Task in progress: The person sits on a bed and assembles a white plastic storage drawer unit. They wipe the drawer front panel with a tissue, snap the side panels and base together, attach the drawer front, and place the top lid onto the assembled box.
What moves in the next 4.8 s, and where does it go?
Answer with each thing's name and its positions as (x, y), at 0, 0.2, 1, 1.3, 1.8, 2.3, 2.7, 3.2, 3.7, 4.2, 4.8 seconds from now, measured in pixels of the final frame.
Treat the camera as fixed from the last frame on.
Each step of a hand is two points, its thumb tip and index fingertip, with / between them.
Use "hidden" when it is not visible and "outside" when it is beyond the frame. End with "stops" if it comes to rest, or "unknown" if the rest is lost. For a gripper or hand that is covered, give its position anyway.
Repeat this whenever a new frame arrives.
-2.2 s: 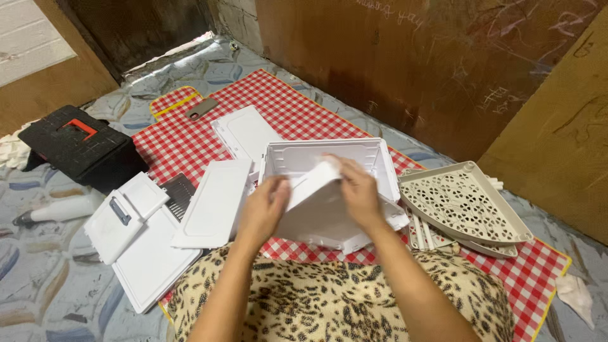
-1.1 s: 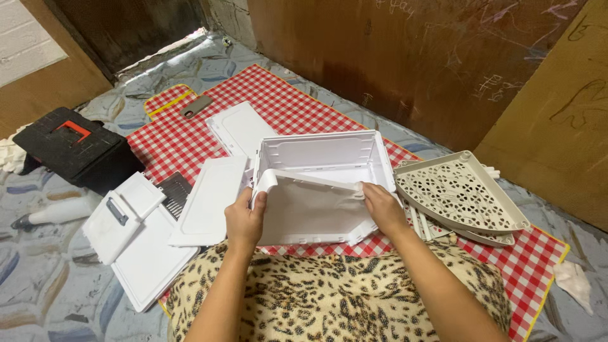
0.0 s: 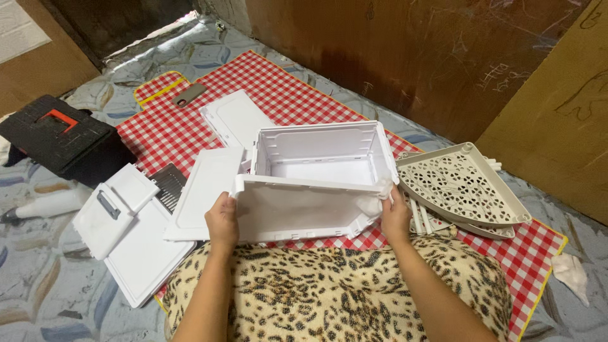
white plastic tray lid: (306, 209) (302, 211) (297, 195) (290, 194) (275, 178) (291, 189) (291, 192) (290, 192) (292, 191) (293, 189) (290, 186)
white tissue: (375, 199) (374, 197) (433, 155) (369, 169) (360, 181) (372, 158) (376, 158) (369, 168) (373, 165) (375, 178) (369, 196)
left hand: (232, 198)/(235, 210) (225, 199)/(233, 208) (210, 201)/(221, 204) (206, 200)/(219, 202) (178, 203)/(196, 190) (205, 195)/(222, 201) (202, 197)/(221, 197) (204, 199)/(220, 200) (205, 196)/(219, 204) (204, 197)/(221, 200) (196, 200)/(212, 190)
right hand: (384, 197)/(390, 182) (384, 201)/(388, 182) (454, 157)/(451, 146) (380, 156)/(380, 164) (360, 179)/(367, 175) (369, 167)/(377, 170) (375, 152)/(383, 151) (367, 163)/(380, 164) (370, 172)/(379, 164) (375, 187)/(378, 181) (370, 195)/(376, 196)

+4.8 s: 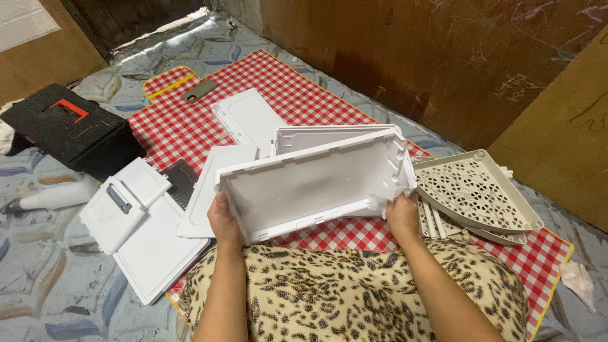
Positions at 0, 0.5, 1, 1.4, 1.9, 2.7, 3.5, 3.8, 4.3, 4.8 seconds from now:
white plastic tray lid: (310, 185) (298, 177) (297, 173) (317, 188) (339, 178) (340, 139) (344, 144) stops
white tissue: (384, 199) (372, 217) (351, 235) stops
left hand: (220, 195)/(232, 186) (209, 199)/(219, 185) (207, 198)/(216, 187) (227, 188)/(231, 187) (276, 212)/(252, 193) (268, 158)/(263, 160) (273, 164)/(269, 169) (264, 167)/(268, 169) (279, 183)/(266, 168) (278, 184)/(265, 163)
right hand: (386, 197)/(392, 199) (375, 224)/(380, 213) (376, 191)/(390, 173) (397, 212)/(393, 208) (416, 210)/(406, 209) (415, 168)/(408, 173) (418, 165)/(411, 172) (422, 166)/(415, 171) (411, 186)/(427, 158) (413, 185)/(421, 158)

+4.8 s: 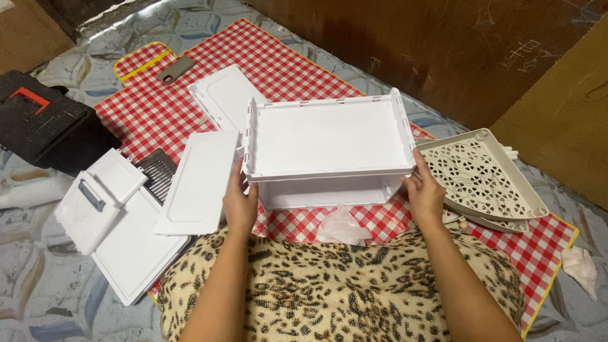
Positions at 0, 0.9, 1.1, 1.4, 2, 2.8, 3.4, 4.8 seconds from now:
white plastic tray lid: (329, 136) (330, 136) (330, 139) (331, 141) (329, 139) (326, 148) stops
left hand: (255, 183)/(239, 160) (256, 188)/(242, 159) (255, 188)/(241, 159) (255, 191)/(246, 158) (256, 180)/(246, 161) (236, 147)/(226, 133) (244, 106)/(234, 106) (244, 115)/(239, 127)
right hand: (406, 179)/(416, 148) (405, 179)/(418, 147) (406, 182)/(415, 153) (406, 182)/(415, 156) (407, 176)/(415, 152) (410, 126)/(414, 126) (394, 97)/(387, 109) (392, 95)/(385, 106)

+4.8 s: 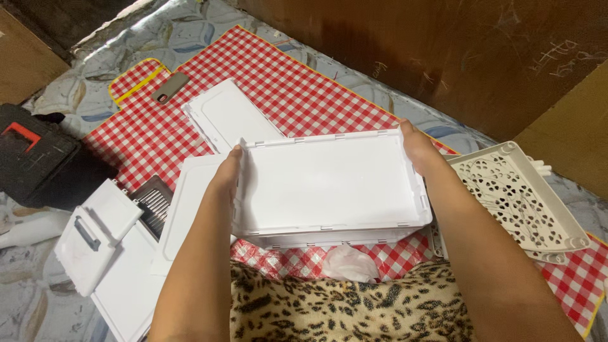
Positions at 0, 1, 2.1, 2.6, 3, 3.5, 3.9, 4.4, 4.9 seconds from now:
white plastic tray lid: (330, 182) (327, 188) (326, 188) (333, 192) (331, 190) (333, 195) (344, 196) (345, 203) (346, 183)
white plastic storage box: (329, 238) (329, 238) (329, 238) (329, 238) (332, 255) (336, 263) (336, 259) (323, 266) (356, 267)
left hand: (238, 150)/(235, 160) (313, 144)/(310, 141) (282, 146)/(284, 143) (268, 157)/(273, 136) (240, 194)/(224, 196) (259, 238)/(243, 247) (376, 273)/(351, 243) (367, 278)/(347, 248) (332, 245)/(330, 220)
right hand: (404, 119)/(395, 128) (363, 142)/(360, 134) (358, 143)/(359, 136) (369, 150)/(372, 135) (416, 175)/(415, 177) (417, 196)/(418, 196) (422, 214)/(455, 218) (401, 251)/(434, 256) (404, 246)/(390, 252)

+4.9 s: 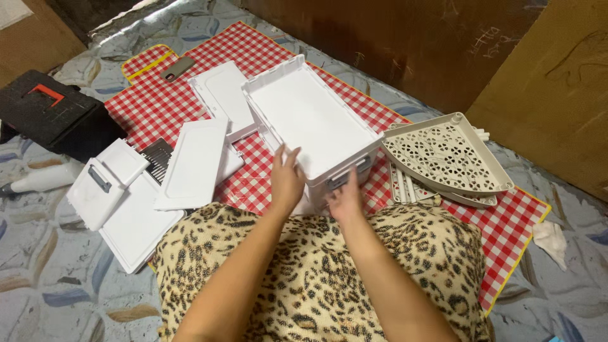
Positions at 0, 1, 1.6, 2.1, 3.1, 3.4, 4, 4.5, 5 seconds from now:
white plastic storage box: (313, 179) (317, 172) (315, 169) (315, 168) (313, 183) (308, 180) (300, 169) (304, 164) (309, 173)
left hand: (298, 168)/(298, 150) (337, 177)/(332, 161) (334, 175)/(335, 161) (333, 172)/(334, 161) (287, 161)/(273, 152) (269, 169)/(262, 160) (247, 176)/(242, 169) (241, 180)/(232, 170) (251, 179)/(230, 166)
right hand: (353, 168)/(347, 183) (353, 174)/(353, 145) (354, 169)/(355, 150) (354, 167)/(356, 150) (337, 170)/(366, 174) (291, 195)/(342, 183) (326, 186)/(348, 177) (363, 176)/(377, 157) (375, 165)/(383, 154)

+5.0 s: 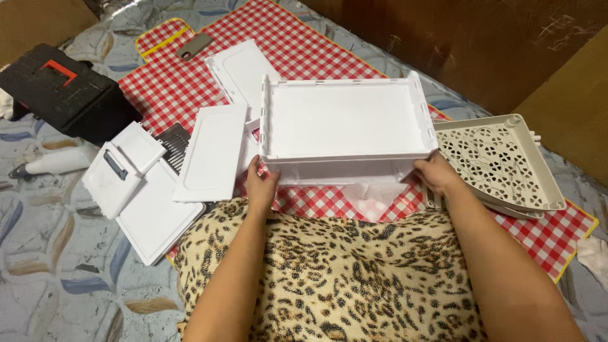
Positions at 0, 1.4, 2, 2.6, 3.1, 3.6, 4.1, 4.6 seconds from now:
white plastic tray lid: (346, 119) (364, 131) (348, 111) (363, 100) (359, 98) (360, 100) (341, 98) (339, 100)
white plastic storage box: (342, 169) (361, 180) (322, 173) (346, 169) (341, 170) stops
left hand: (279, 172)/(256, 155) (293, 198)/(301, 189) (264, 174)/(253, 162) (285, 178)/(279, 164) (298, 168)/(296, 129) (297, 143)/(301, 130) (295, 159)/(295, 148) (296, 164)/(304, 154)
right hand: (413, 163)/(420, 151) (301, 194)/(301, 189) (324, 194)/(328, 196) (370, 187)/(372, 185) (363, 189)/(374, 174) (354, 199)/(375, 186) (356, 192)/(365, 181) (359, 189)/(365, 178)

